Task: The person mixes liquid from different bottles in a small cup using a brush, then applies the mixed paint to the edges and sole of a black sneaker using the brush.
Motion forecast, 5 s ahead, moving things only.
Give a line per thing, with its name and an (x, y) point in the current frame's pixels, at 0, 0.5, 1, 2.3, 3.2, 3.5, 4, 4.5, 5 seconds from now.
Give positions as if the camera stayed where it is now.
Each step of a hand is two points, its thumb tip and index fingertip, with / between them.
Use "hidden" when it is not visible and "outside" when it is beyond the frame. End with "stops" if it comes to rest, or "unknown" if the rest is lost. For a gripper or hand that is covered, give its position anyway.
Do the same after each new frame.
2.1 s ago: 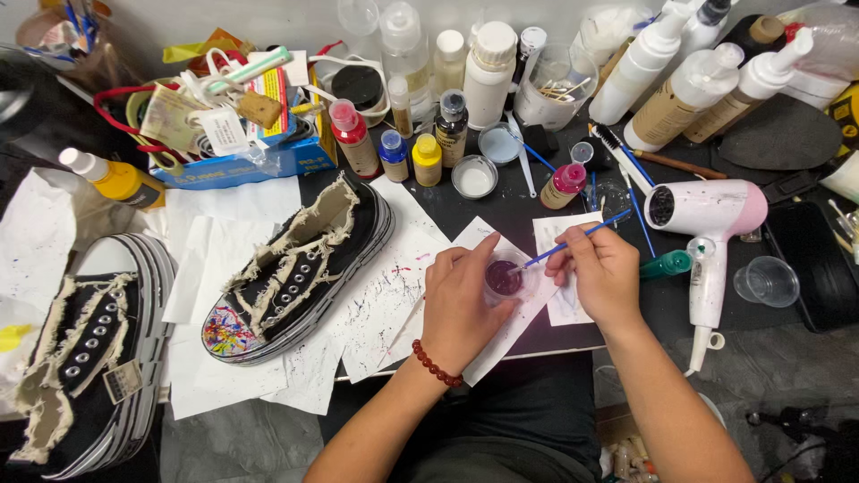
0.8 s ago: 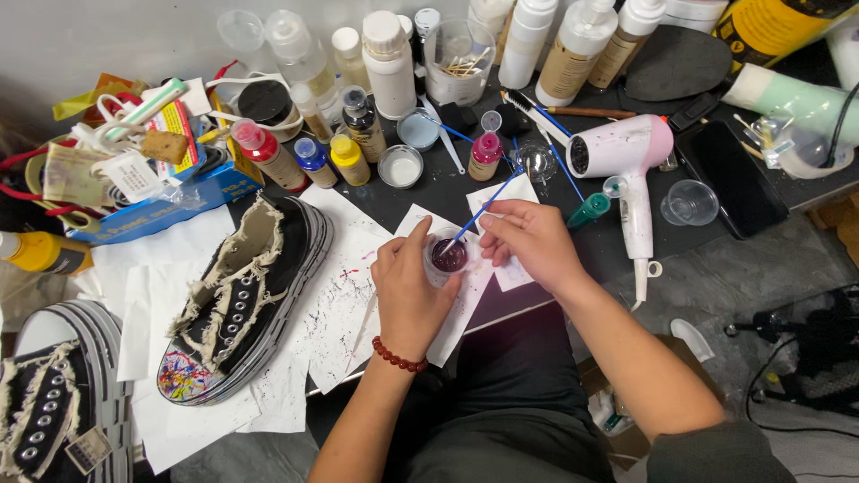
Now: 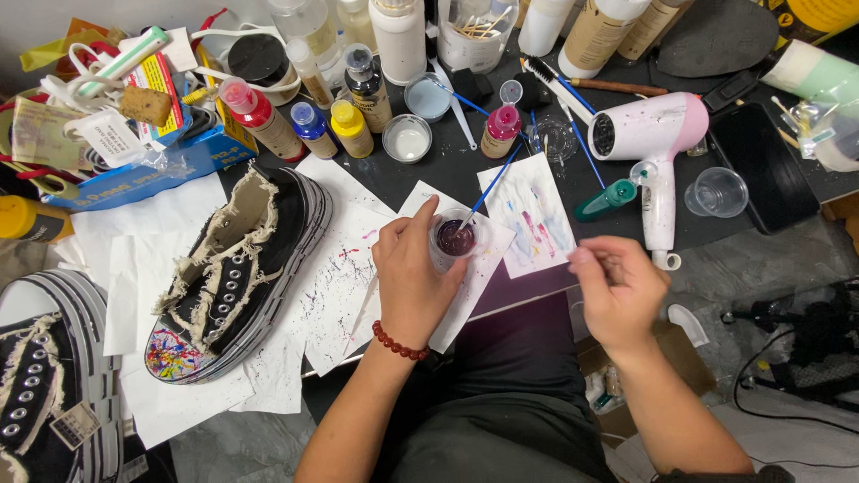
blue-handled paintbrush: (489, 188) (494, 187) (523, 172) (386, 210) (363, 205) stops
green paint bottle with flip cap: (605, 200) (605, 200) (605, 200) (575, 190) (476, 203) stops
left hand: (464, 263)/(435, 200) (466, 265)/(437, 201) (471, 279)/(429, 209) (418, 218)/(394, 200) (400, 217)/(374, 215) (401, 215)/(372, 212) stops
right hand: (583, 250)/(589, 243) (487, 182)/(480, 187) (513, 192)/(505, 173) (544, 194)/(558, 173) (469, 207)/(454, 205) (469, 203)/(451, 206) (469, 213)/(450, 206) (468, 211)/(454, 206) (462, 210)/(453, 207)

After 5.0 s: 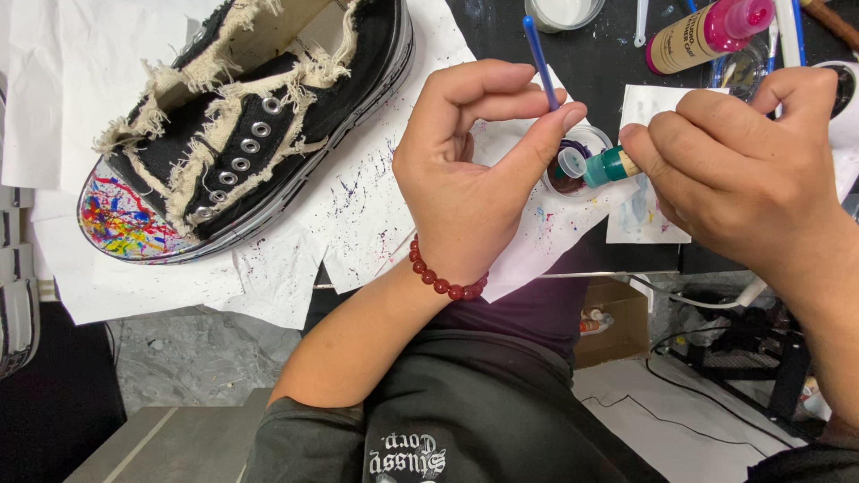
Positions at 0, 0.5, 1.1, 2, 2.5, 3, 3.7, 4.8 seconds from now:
blue-handled paintbrush: (545, 78) (545, 80) (546, 80) (547, 69) (556, 69) (553, 73) (555, 61) (540, 65)
left hand: (569, 122)/(520, 92) (572, 123)/(519, 91) (569, 122)/(511, 83) (567, 117)/(504, 76) (566, 109)/(500, 70) (565, 110)/(500, 70) (564, 112)/(499, 66) (568, 111)/(508, 66)
right hand: (638, 142)/(632, 134) (637, 145)/(623, 136) (629, 138)/(623, 139) (655, 149)/(625, 140) (652, 138)/(640, 139) (648, 137)/(638, 148) (638, 146)/(639, 152) (647, 180)/(654, 137)

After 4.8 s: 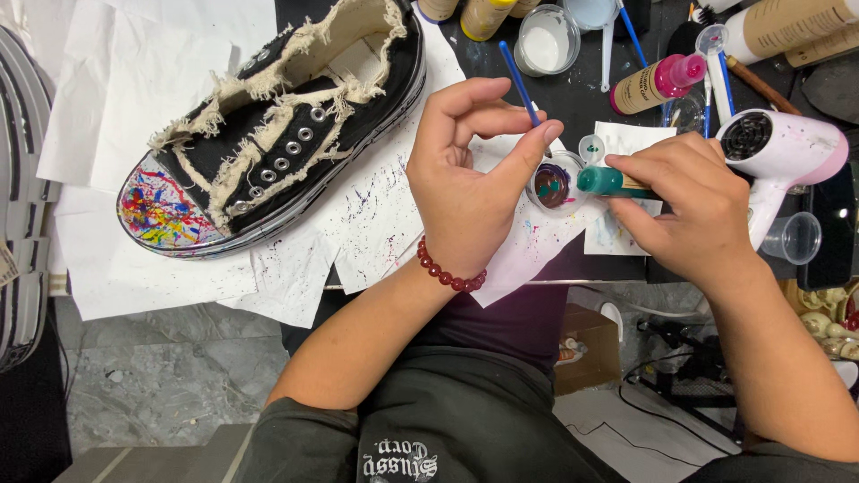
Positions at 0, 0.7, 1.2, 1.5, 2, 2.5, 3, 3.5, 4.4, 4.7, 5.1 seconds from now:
blue-handled paintbrush: (526, 98) (523, 104) (522, 103) (522, 94) (524, 97) (524, 102) (523, 98) (518, 102) (508, 94) (511, 94) (558, 118)
green paint bottle with flip cap: (623, 184) (641, 200) (672, 204) (623, 200) (624, 207) (635, 208) (657, 205) (640, 216) (686, 221) (714, 206) (752, 188)
left hand: (548, 134)/(502, 98) (553, 136)/(512, 99) (550, 134)/(511, 99) (550, 133)/(504, 97) (550, 129)/(508, 93) (554, 135)/(512, 98) (555, 132)/(511, 93) (556, 133)/(513, 95) (547, 124)/(502, 78) (550, 124)/(501, 77) (590, 150)/(557, 93)
right hand: (612, 199)/(614, 161) (616, 223)/(636, 177) (639, 207)/(679, 175) (612, 212)/(624, 178) (604, 211)/(622, 176) (612, 228)/(627, 192) (652, 213)/(663, 181) (638, 230)/(641, 198) (672, 234)/(745, 174) (698, 219)/(773, 179) (725, 193)/(841, 176)

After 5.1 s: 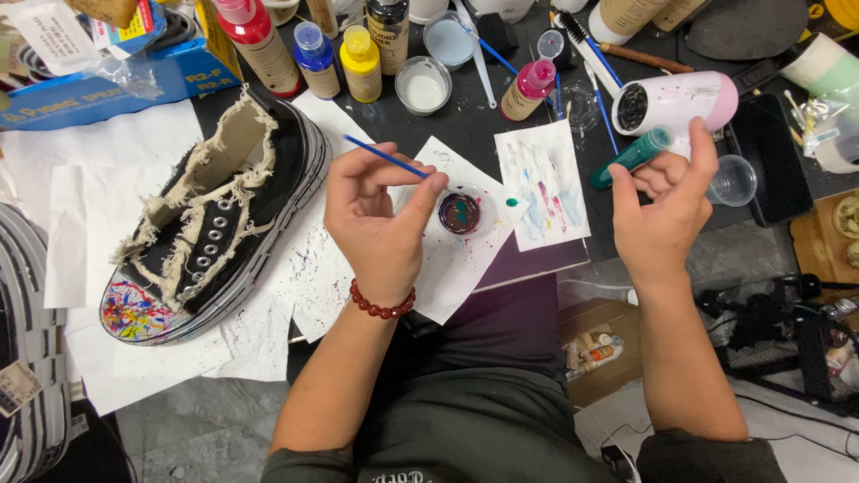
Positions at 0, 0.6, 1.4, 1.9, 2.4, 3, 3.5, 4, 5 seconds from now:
blue-handled paintbrush: (400, 164) (463, 196) (447, 206) (469, 211) (557, 200) (528, 225) (519, 230) (526, 234) (594, 394)
small clear plastic cup of dark paint: (460, 212) (460, 212) (460, 212) (460, 212) (452, 222) (451, 221) (452, 220) (456, 217) (462, 334)
green paint bottle with flip cap: (629, 158) (600, 124) (640, 142) (615, 127) stops
left hand: (439, 178)/(389, 146) (467, 210)/(439, 168) (458, 216)/(428, 183) (473, 222)/(449, 180) (469, 264)/(446, 153) (449, 236)/(465, 160) (449, 231)/(464, 160) (449, 236)/(459, 158) (452, 372)/(383, 291)
right hand: (615, 169)/(691, 127) (623, 156)/(678, 118) (609, 161)/(625, 152) (610, 177)/(642, 154) (538, 184)/(524, 191) (505, 216)/(504, 205) (501, 220)/(500, 213) (505, 222)/(506, 215) (550, 388)/(544, 349)

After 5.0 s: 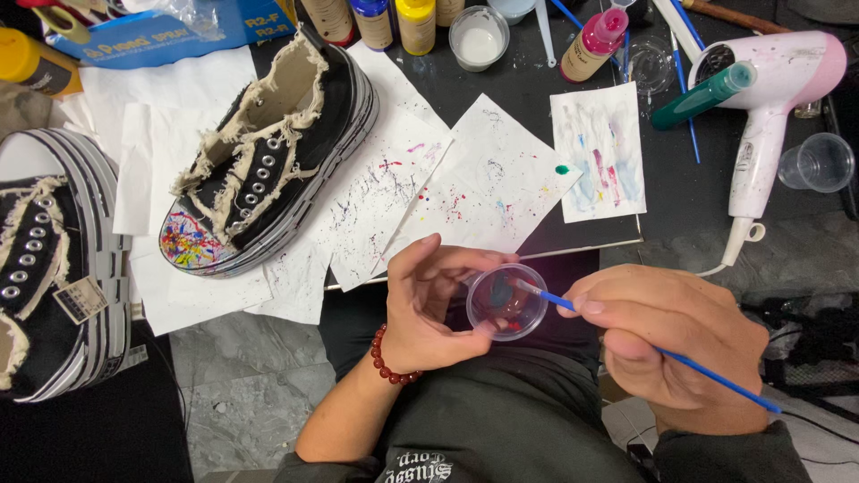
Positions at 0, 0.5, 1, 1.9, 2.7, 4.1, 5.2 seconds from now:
blue-handled paintbrush: (644, 346) (577, 401) (563, 382) (557, 343) (571, 355) (545, 369) (545, 364)
small clear plastic cup of dark paint: (506, 302) (482, 322) (478, 319) (475, 311) stops
left hand: (494, 330)/(440, 237) (474, 346)/(406, 270) (469, 346)/(405, 274) (467, 334)/(404, 268) (463, 338)/(389, 257) (457, 339)/(396, 251) (454, 336)/(397, 254)
right hand: (599, 334)/(596, 302) (535, 409)/(535, 358) (510, 366)/(514, 332) (513, 332)/(521, 312) (524, 347)/(525, 314) (498, 375)/(498, 336) (506, 368)/(503, 328)

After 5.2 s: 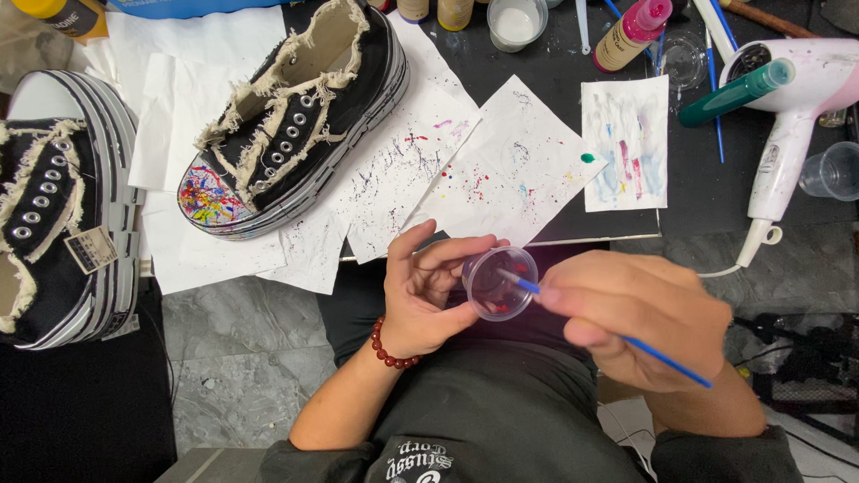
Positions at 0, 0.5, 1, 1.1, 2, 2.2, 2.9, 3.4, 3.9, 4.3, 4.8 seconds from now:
blue-handled paintbrush: (603, 327) (601, 331) (604, 307) (589, 325) (600, 320) (606, 322) (587, 300) (576, 308) (585, 300) (594, 300) (579, 321)
small clear plastic cup of dark paint: (501, 282) (499, 279) (500, 277) (500, 279) (497, 281) (496, 280) (492, 274) (485, 272) (481, 276) (481, 281) (483, 287)
left hand: (481, 309)/(433, 219) (483, 306)/(433, 219) (483, 305)/(436, 220) (480, 304)/(437, 220) (479, 306)/(430, 220) (475, 306)/(431, 221) (476, 300)/(434, 221) (469, 296)/(429, 212) (464, 302)/(425, 212) (463, 307)/(425, 215) (461, 309)/(445, 241)
right hand: (562, 329)/(556, 292) (556, 322)/(553, 297) (568, 300)/(567, 276) (545, 315)/(547, 292) (554, 317)/(550, 286) (558, 326)/(549, 291) (544, 290)/(548, 270) (543, 296)/(543, 279) (550, 286)/(548, 268) (552, 291)/(545, 264) (545, 338)/(534, 302)

